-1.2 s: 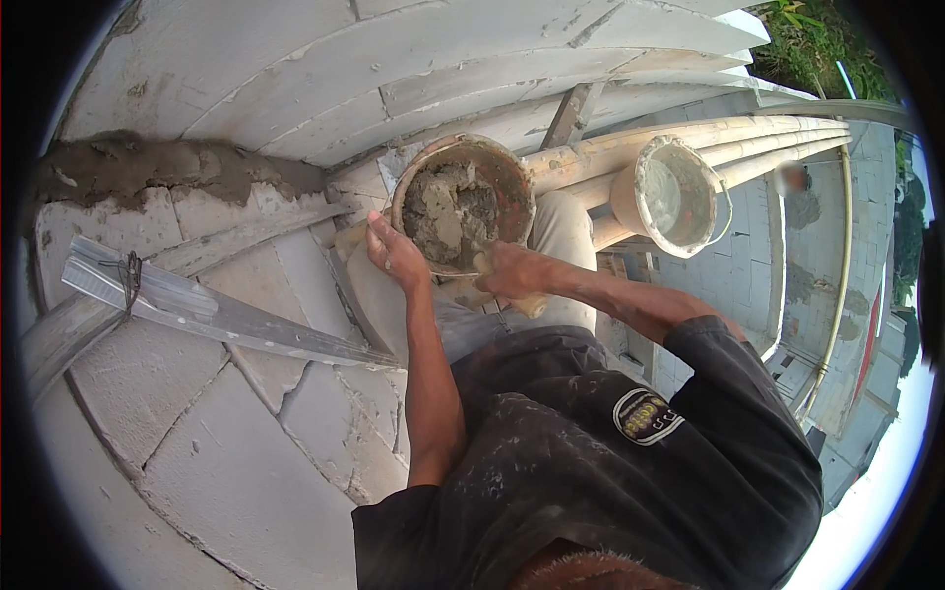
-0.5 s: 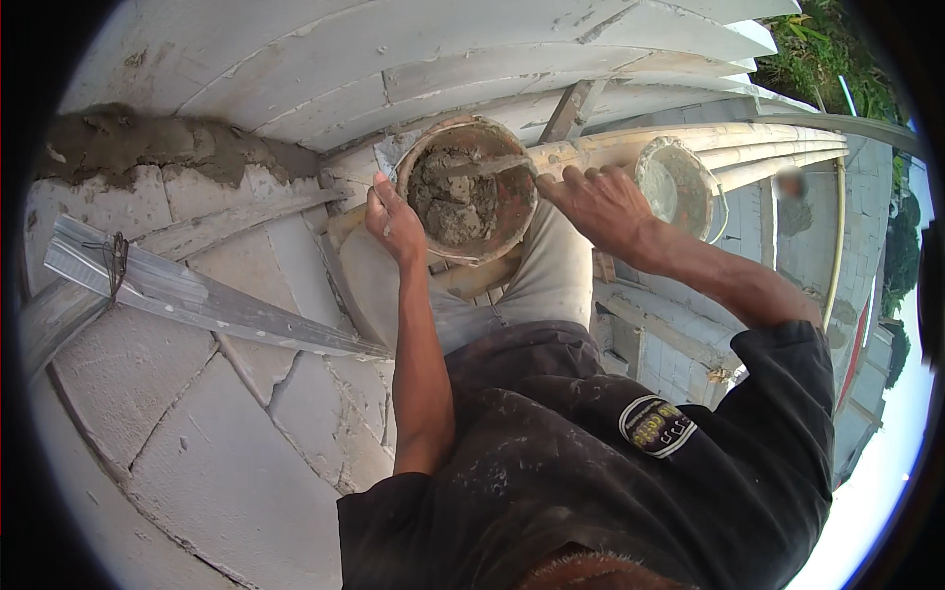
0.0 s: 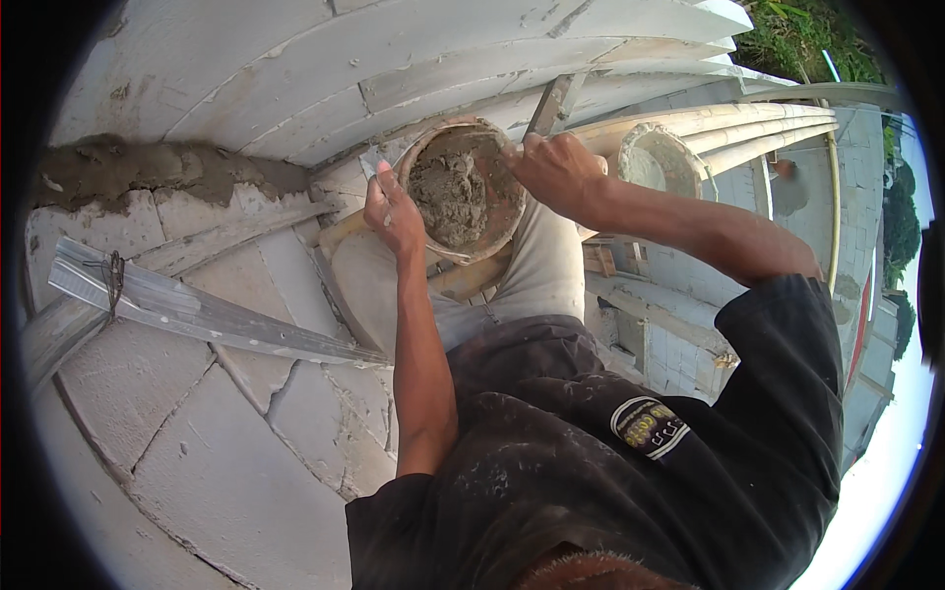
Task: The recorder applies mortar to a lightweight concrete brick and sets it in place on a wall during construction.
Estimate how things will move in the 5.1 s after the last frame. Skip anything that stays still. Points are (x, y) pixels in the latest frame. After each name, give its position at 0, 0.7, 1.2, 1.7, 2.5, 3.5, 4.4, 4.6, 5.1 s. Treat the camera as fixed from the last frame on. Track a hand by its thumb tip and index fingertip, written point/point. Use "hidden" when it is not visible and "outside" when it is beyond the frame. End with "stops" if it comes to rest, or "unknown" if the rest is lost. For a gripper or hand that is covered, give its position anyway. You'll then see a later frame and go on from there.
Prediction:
wooden-handled trowel: (509, 153) (470, 257) (513, 229) (509, 258) (505, 177) (489, 235) (481, 212) (484, 204) (507, 222)
brown mortar bucket: (461, 190) (445, 203) (448, 198) (454, 196) (455, 192) (458, 180) (421, 192) (417, 190) (426, 202)
left hand: (382, 167)/(397, 196) (354, 214)/(380, 226) (357, 202)/(380, 222) (372, 191)/(392, 213) (372, 186)/(393, 204) (369, 186)/(391, 201) (340, 213)/(349, 220) (334, 207)/(342, 216) (349, 228)/(346, 227)
right hand: (536, 179)/(519, 157) (472, 270)/(476, 276) (529, 220)/(539, 244) (519, 233)/(543, 267) (524, 209)/(522, 193) (486, 226)/(502, 242) (504, 246)/(497, 206) (500, 242)/(500, 195) (519, 249)/(526, 209)

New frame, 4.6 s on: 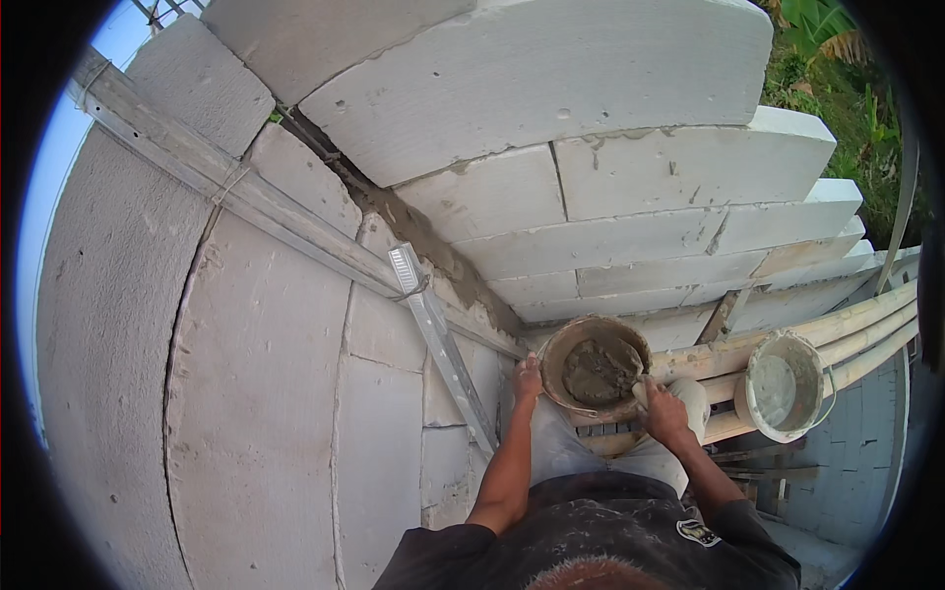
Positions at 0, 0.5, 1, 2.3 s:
wooden-handled trowel: (636, 383) (647, 399) (686, 370) (727, 292)
brown mortar bucket: (595, 367) (598, 377) (618, 373) (594, 372)
left hand: (533, 355)/(535, 366) (537, 373)/(535, 374) (560, 349)/(574, 354) (528, 373)/(536, 374)
right hand: (639, 416)/(650, 380) (649, 421)/(664, 392) (684, 399)/(697, 388) (700, 354)/(705, 319)

